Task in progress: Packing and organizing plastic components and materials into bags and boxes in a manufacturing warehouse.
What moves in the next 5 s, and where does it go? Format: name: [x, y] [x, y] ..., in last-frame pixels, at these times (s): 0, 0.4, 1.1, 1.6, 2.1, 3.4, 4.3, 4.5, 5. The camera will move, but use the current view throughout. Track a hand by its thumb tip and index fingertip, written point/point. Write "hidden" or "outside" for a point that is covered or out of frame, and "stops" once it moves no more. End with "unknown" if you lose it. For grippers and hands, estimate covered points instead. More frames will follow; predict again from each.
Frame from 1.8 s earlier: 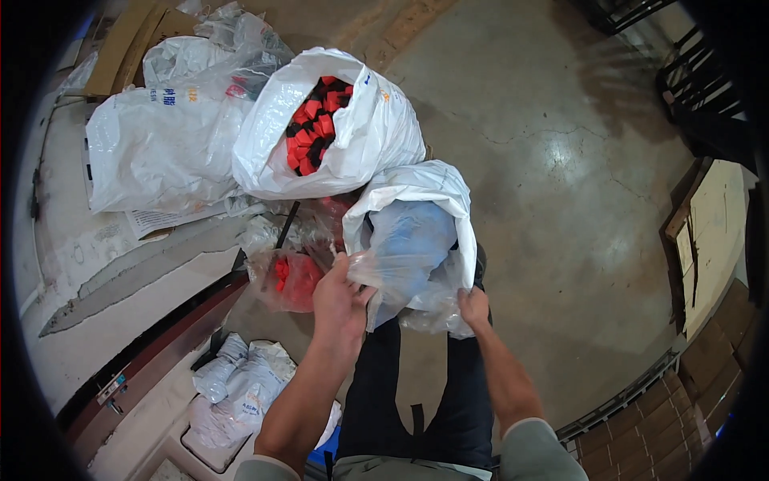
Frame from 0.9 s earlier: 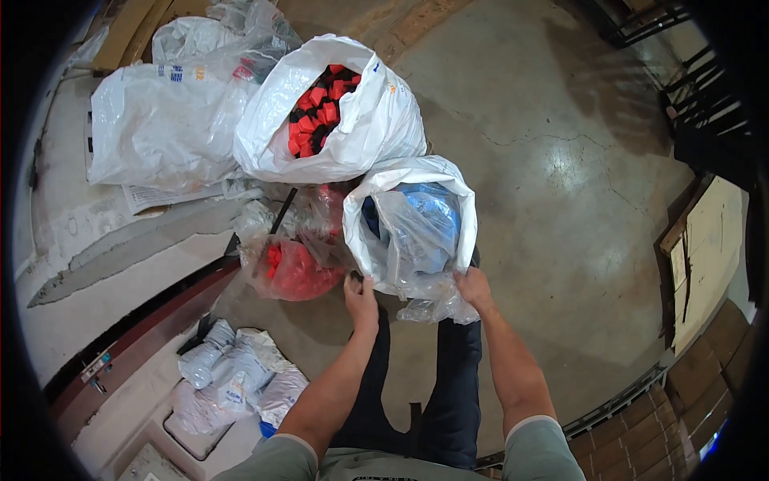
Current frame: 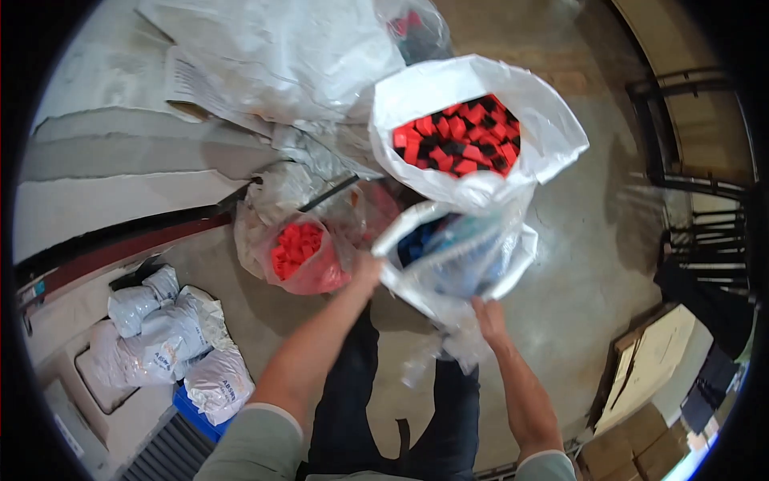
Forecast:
small crumpled clear plastic bag: [454, 346] [425, 362] [388, 346] [430, 351] [429, 282] [558, 285] [570, 362] [609, 334] [602, 352]
clear bag of blue parts: [466, 250] [439, 251] [415, 246] [421, 240] [407, 205] hidden hidden hidden hidden
left hand: [384, 260]/[380, 267] [380, 264]/[373, 271] [396, 291]/[403, 276] [390, 271]/[389, 259] [373, 270]/[368, 250] [544, 296]/[554, 296] [564, 364]/[574, 363] [602, 344]/[619, 333] [598, 360]/[604, 355]
right hand: [473, 298]/[476, 312] [445, 319]/[449, 338] [402, 308]/[410, 322] [435, 315]/[437, 326] [459, 263]/[450, 268] [549, 306]/[558, 300] [563, 380]/[572, 378] [601, 350]/[610, 346] [598, 364]/[600, 354]

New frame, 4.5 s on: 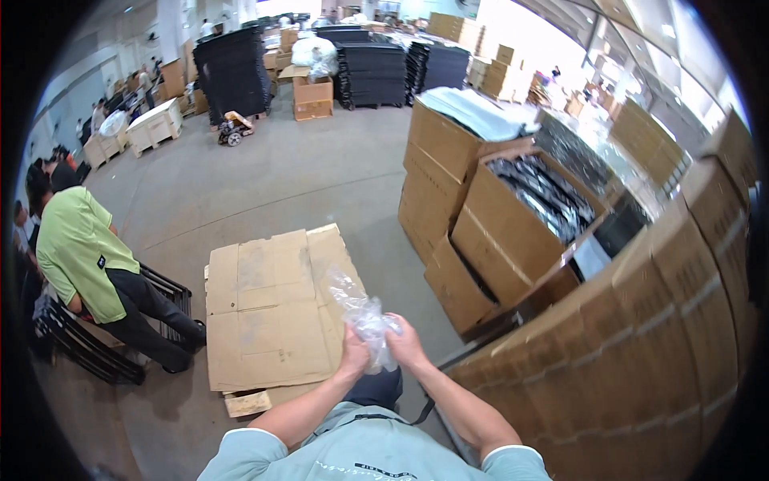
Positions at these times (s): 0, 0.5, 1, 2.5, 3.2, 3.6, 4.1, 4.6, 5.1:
small crumpled clear plastic bag: [370, 327] [405, 315] [333, 285] [318, 254] [376, 207] [363, 234] [365, 265] [361, 252] [345, 169]
large clear bag of packaging waste: [315, 57] [315, 57] [315, 57] [315, 57] [315, 57] [315, 57] [315, 57] [331, 46] [330, 86]
left hand: [381, 334]/[370, 313] [412, 320]/[410, 310] [338, 285]/[336, 277] [313, 265]/[312, 259] [366, 215]/[363, 214] [318, 214]/[318, 215] [304, 231]/[300, 211] [339, 187]/[339, 191] [328, 68]/[329, 75]
right hand: [389, 331]/[387, 317] [417, 318]/[411, 314] [344, 269]/[334, 277] [322, 250]/[317, 251] [378, 206]/[373, 206] [368, 231]/[367, 232] [370, 263]/[372, 265] [367, 250]/[369, 248] [351, 164]/[350, 160]

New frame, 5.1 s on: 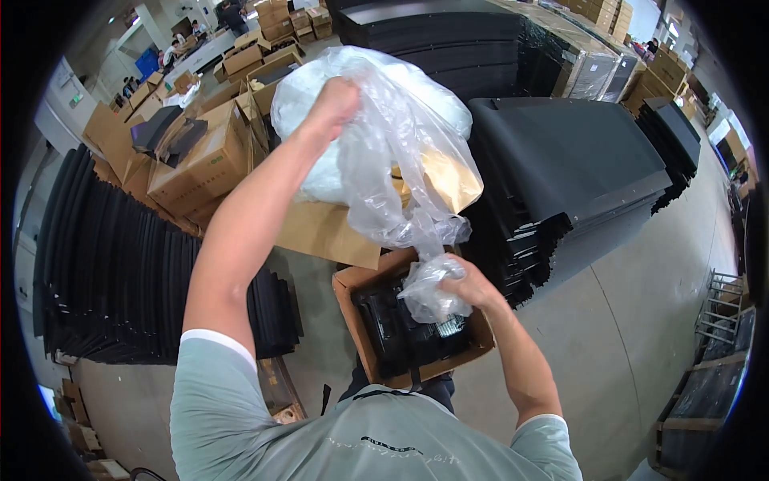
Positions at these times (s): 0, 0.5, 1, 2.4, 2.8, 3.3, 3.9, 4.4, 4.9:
small crumpled clear plastic bag: [430, 290] [431, 123] hidden hidden hidden hidden hidden hidden hidden
large clear bag of packaging waste: [382, 144] [377, 137] [362, 128] [401, 59] [411, 75] [408, 68] [408, 75] [416, 88] [453, 114]
left hand: [363, 81]/[368, 95] [330, 66]/[327, 89] outside unknown
right hand: [440, 284]/[434, 265] [433, 120]/[450, 109] [393, 187]/[396, 180] unknown

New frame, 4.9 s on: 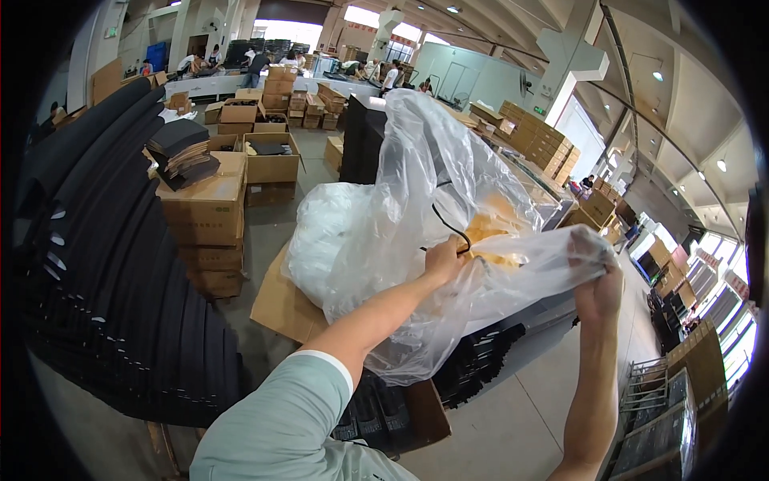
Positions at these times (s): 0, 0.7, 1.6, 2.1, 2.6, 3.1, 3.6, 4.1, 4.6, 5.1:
large clear bag of packaging waste: [427, 247] [421, 283] [409, 301] [404, 284] [379, 317] [384, 290] [380, 254] [380, 254] hidden hidden
left hand: [467, 260]/[457, 244] [385, 245]/[381, 244] [478, 339]/[448, 310] [333, 267]/[326, 266] [325, 298]/[322, 294] [319, 264]/[318, 257] [274, 223]/[269, 232] [358, 211]/[344, 218] [461, 299]/[457, 303] [490, 460]/[487, 460]
right hand: [605, 245]/[588, 229] [557, 64]/[553, 56] [418, 185]/[414, 191] [409, 267]/[418, 241] [394, 392]/[416, 377] [401, 369]/[419, 356] [391, 362]/[411, 347] outside [351, 449]/[353, 452] [331, 461]/[327, 466]

